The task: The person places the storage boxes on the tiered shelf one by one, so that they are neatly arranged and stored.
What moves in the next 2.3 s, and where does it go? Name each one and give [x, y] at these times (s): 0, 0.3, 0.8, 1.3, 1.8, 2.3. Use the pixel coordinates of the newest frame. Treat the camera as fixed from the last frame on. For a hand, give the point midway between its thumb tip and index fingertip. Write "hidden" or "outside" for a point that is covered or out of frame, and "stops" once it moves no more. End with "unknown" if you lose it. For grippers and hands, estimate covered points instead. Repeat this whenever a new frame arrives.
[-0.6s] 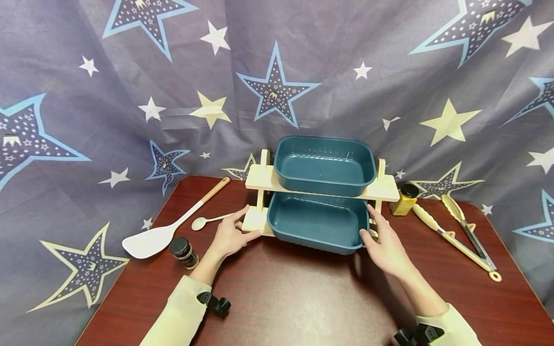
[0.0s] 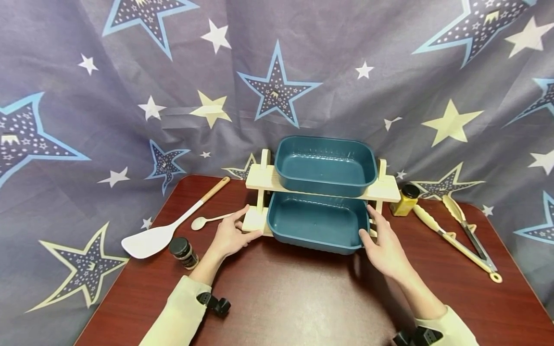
right hand: [358, 216] [358, 216] [358, 213] [357, 216] [356, 215] [348, 222]

